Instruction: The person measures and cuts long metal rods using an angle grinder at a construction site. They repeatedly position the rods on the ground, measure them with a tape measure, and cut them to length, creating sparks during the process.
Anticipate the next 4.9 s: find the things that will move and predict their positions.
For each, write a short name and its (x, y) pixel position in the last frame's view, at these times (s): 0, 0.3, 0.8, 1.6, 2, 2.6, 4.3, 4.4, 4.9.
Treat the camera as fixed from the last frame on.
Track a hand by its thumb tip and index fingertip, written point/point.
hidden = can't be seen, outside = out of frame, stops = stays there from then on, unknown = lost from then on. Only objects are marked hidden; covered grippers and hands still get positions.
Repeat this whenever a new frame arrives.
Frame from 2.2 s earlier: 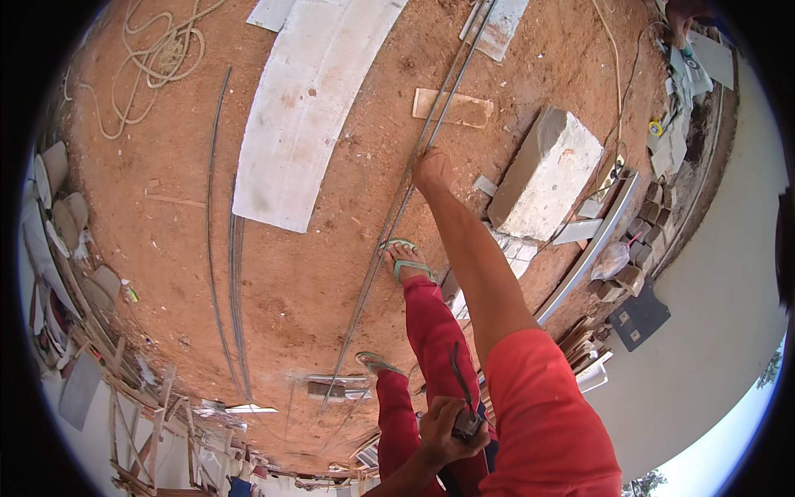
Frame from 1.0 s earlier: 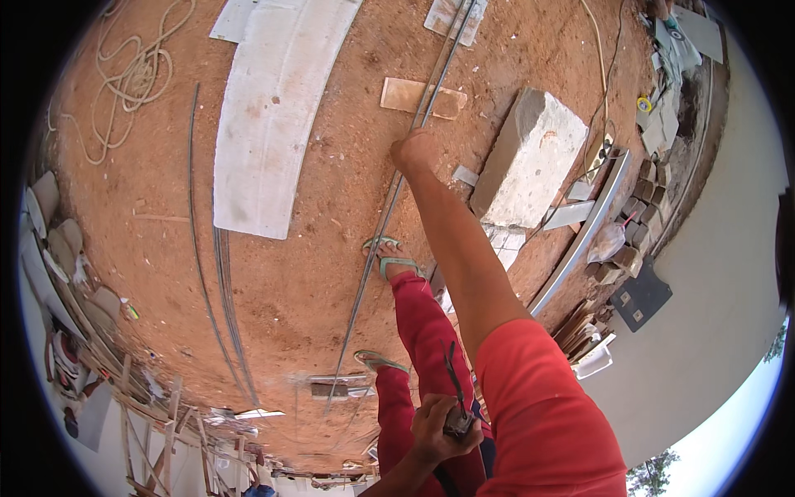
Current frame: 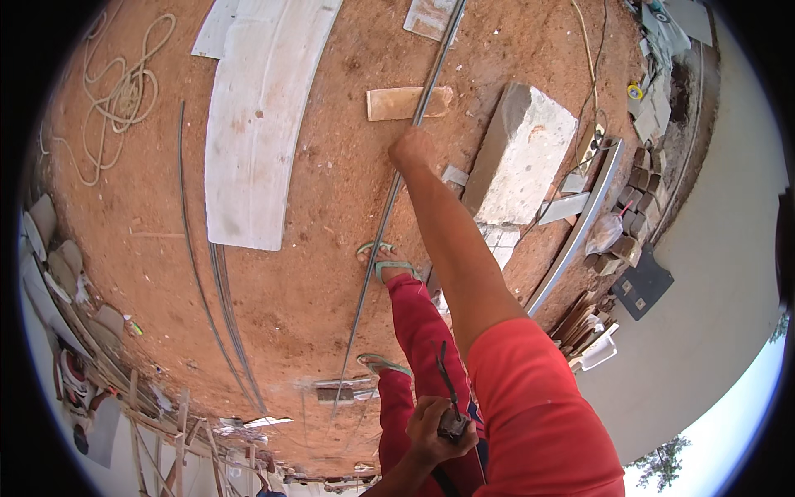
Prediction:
tape measure: (452, 425) (450, 425) (449, 425) (451, 423) (451, 422) (471, 419) (464, 483) (457, 488) (434, 477)
long metal rod: (373, 255) (371, 253) (361, 252) (361, 255) (360, 256) (331, 369) stops
shorter metal rod: (389, 214) (389, 208) (374, 205) (373, 208) (374, 207) (340, 332) stops
left hand: (473, 420)/(449, 399) (471, 418)/(446, 399) (469, 418)/(445, 398) (472, 418)/(447, 398) (473, 417)/(448, 397) (490, 418)/(468, 394) (456, 481)/(459, 478) (450, 487)/(453, 484) (437, 480)/(435, 470)
right hand: (399, 140)/(410, 139) (406, 135)/(419, 140) (386, 129)/(395, 137) (386, 129)/(394, 130) (388, 130)/(395, 132) (402, 133)/(418, 136) (364, 464)/(365, 459) (366, 463)/(366, 457) (383, 464)/(382, 459)

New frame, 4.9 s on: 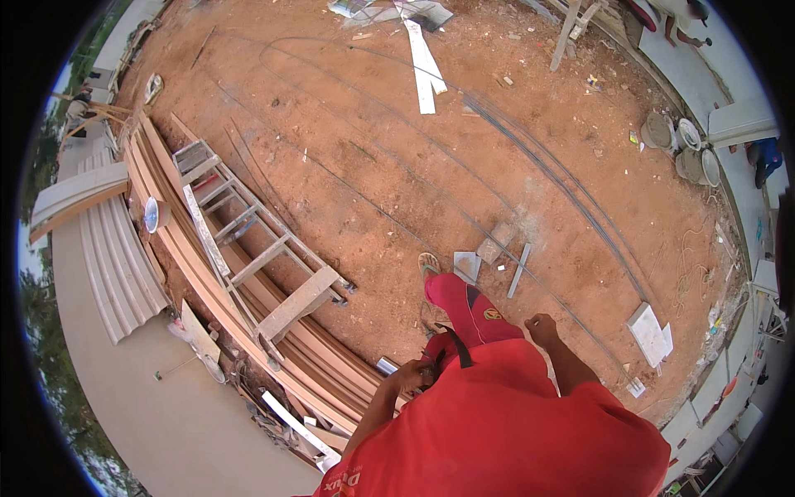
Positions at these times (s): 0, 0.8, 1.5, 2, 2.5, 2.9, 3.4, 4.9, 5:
tape measure: (426, 370) (323, 295) (384, 218) (406, 218) (421, 218) stops
small white chalk stone: hidden hidden hidden (477, 226) (475, 225) (470, 215) (470, 210) (428, 241) (428, 241)
left hand: (433, 381)/(438, 370) (317, 304)/(323, 299) (382, 226)/(388, 222) (422, 220)/(429, 219) (480, 227)/(480, 225) (479, 227)/(481, 227) (484, 228)/(485, 227) (474, 226)/(474, 224) (477, 225)/(475, 223)
right hand: (523, 323)/(529, 324) (386, 335)/(390, 332) (452, 260)/(456, 259) (475, 217)/(478, 219) (469, 221)/(475, 221) (466, 215)/(471, 213) (468, 210)/(471, 206) (458, 225)/(456, 232) (475, 226)/(468, 230)

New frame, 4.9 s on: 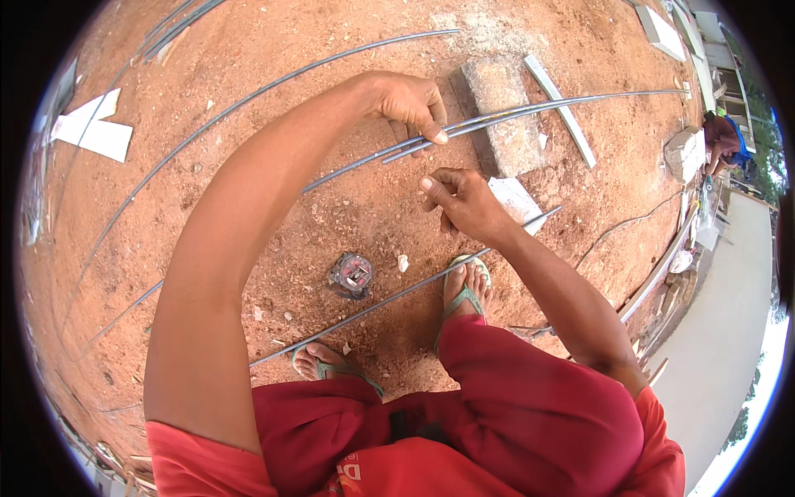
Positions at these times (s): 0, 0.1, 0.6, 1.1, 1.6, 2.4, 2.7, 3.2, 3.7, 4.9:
teal angle grinder: (584, 315) (584, 315) (584, 315) (584, 315) (584, 315) (584, 315) (584, 315) (592, 294) (621, 206) (580, 209)
long metal rod: (404, 143) (410, 144) (387, 143) (400, 144) (415, 142) (442, 138) (464, 129) (435, 137) stops
shorter metal rod: (528, 112) (528, 112) (583, 117) (610, 178) (593, 175) (623, 146) stops
left hand: (447, 147)/(436, 145) (448, 139)/(433, 139) (230, 249)/(217, 254) (238, 235)/(220, 253) (310, 196)/(286, 213) (407, 157)/(377, 171) (393, 143)/(381, 137) (467, 209)/(472, 203) (619, 237)/(587, 229) (571, 270)/(566, 250)
right hand: (420, 190)/(428, 200) (446, 146)/(438, 168) (444, 133)/(443, 156) (510, 211)/(501, 227) (495, 208)/(490, 226) (530, 227)/(530, 239) (579, 306)/(582, 319) (582, 290)/(588, 297) (626, 215)/(620, 204) (622, 216)/(584, 189)

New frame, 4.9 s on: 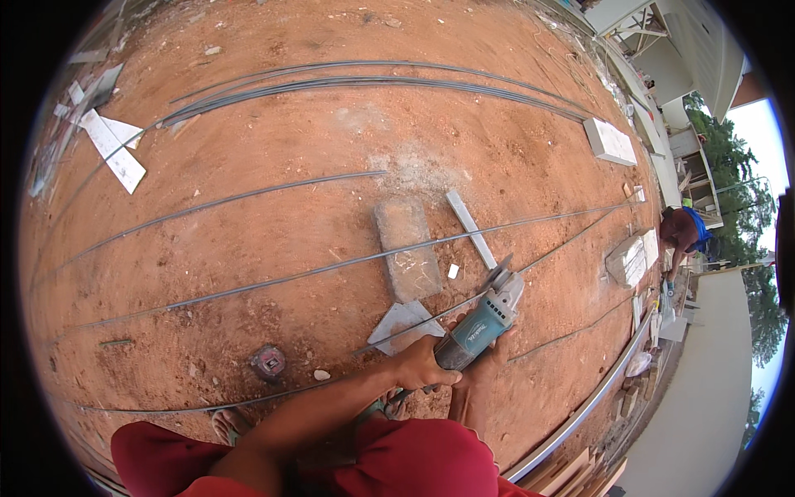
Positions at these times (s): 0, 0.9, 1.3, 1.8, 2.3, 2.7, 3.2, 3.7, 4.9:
teal angle grinder: (478, 328) (491, 274) (473, 274) stops
long metal rod: (342, 265) (356, 261) stops
left hand: (459, 381)/(460, 364) (333, 261)/(322, 267) (335, 268)/(325, 272) stops
right hand: (518, 329)/(479, 309) (481, 288)/(499, 275) (470, 287)/(482, 280) stops

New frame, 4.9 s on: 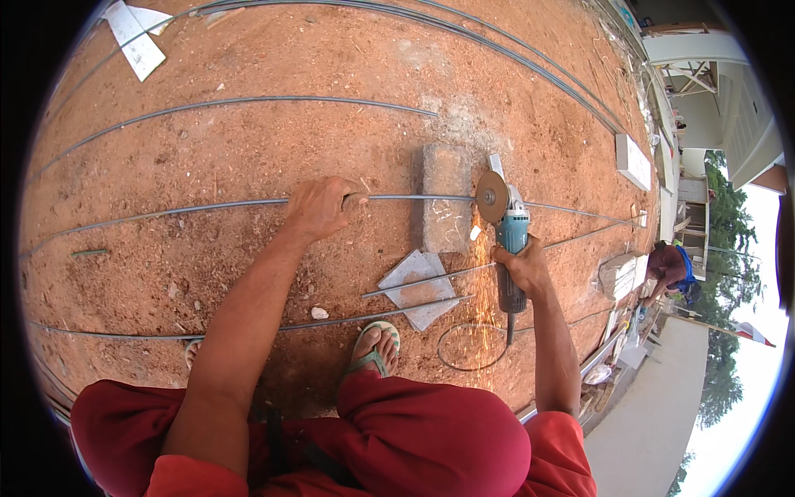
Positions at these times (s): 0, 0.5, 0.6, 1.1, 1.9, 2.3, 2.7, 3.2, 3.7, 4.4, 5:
teal angle grinder: (512, 236) (517, 239) (519, 241) (547, 311) (528, 392) (512, 379) (502, 381) stops
long metal rod: (388, 196) (387, 199) (387, 198) (380, 195) (362, 188) (362, 183) (367, 188) (350, 178) (352, 183) stops
left hand: (365, 202)/(351, 198) (362, 204)/(354, 199) (363, 203)/(355, 197) (356, 199)/(339, 203) (274, 143)/(264, 168) (255, 166)/(242, 181) (255, 191)/(243, 195) (249, 186)/(233, 195) (256, 192)/(238, 200) (250, 191)/(234, 196) (243, 191)/(229, 198)
right hand: (497, 252)/(504, 252) (496, 254)/(502, 255) (496, 255)/(502, 253) (497, 294)/(526, 279) (504, 374)/(490, 363) (482, 350)/(480, 355) (479, 355)/(474, 362) (479, 353)/(472, 361) (477, 355)/(470, 365) (479, 353)/(476, 360) (475, 354)/(473, 366)

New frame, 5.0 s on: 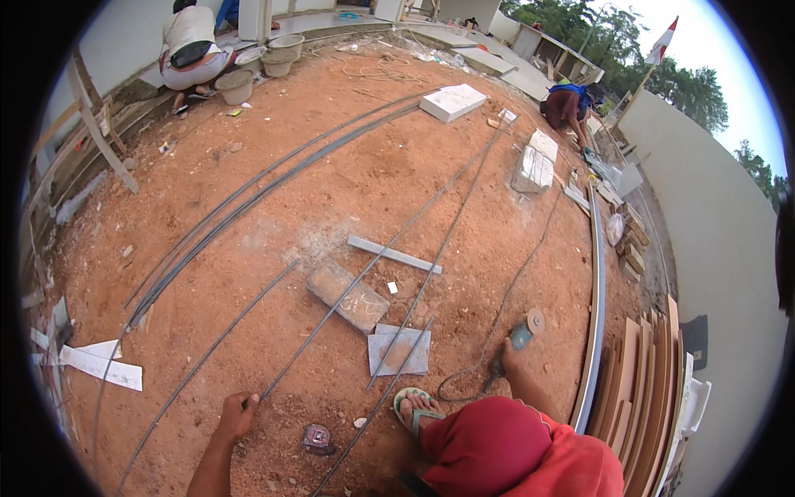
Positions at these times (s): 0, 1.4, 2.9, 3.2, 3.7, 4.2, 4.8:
long metal rod: (307, 340) (313, 345) (87, 233) (137, 232) (277, 377) (231, 319) (185, 278)
left hand: (256, 399)/(254, 409) (275, 399)/(269, 409) (72, 296)/(77, 326) (100, 400)/(101, 429) (210, 472)/(204, 489) (155, 442)/(152, 447) (122, 426)/(124, 446)
right hand: (505, 340)/(517, 347) (424, 262)/(430, 247) unknown

